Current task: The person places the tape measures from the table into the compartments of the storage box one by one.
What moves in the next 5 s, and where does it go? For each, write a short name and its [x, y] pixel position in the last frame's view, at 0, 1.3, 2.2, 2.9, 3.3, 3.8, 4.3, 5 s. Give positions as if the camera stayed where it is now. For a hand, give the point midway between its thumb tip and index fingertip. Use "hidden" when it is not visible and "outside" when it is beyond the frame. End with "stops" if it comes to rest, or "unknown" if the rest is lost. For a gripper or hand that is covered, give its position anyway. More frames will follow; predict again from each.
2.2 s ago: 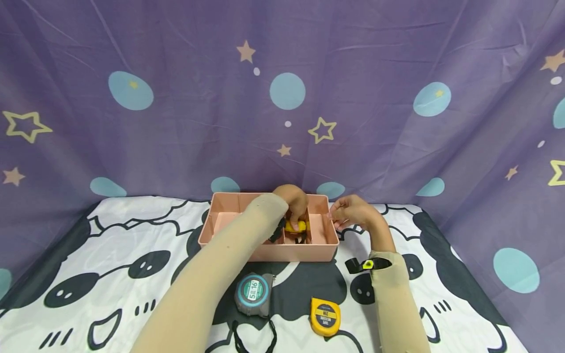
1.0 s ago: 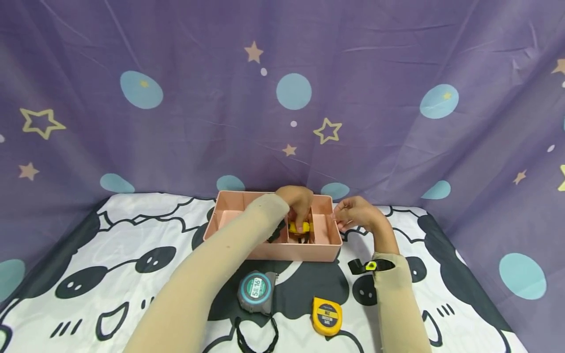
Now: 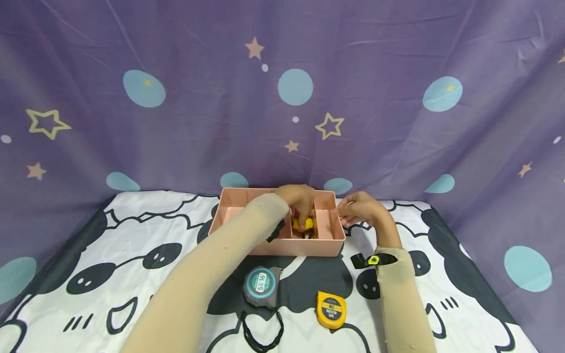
left hand: [298, 225] [307, 225] [331, 292] [328, 318] stops

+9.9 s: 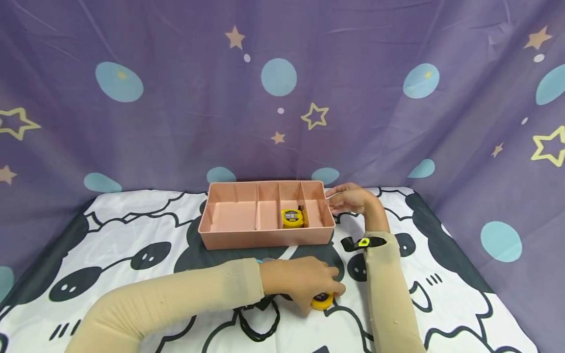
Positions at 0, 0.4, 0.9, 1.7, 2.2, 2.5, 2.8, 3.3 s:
orange-yellow tape measure with black label: [321, 297] [327, 294] [327, 284] [326, 252] [319, 217] [313, 201] [308, 191] [299, 177]
left hand: [316, 305] [321, 301] [324, 290] [324, 258] [323, 224] [314, 209] [308, 198] [300, 184]

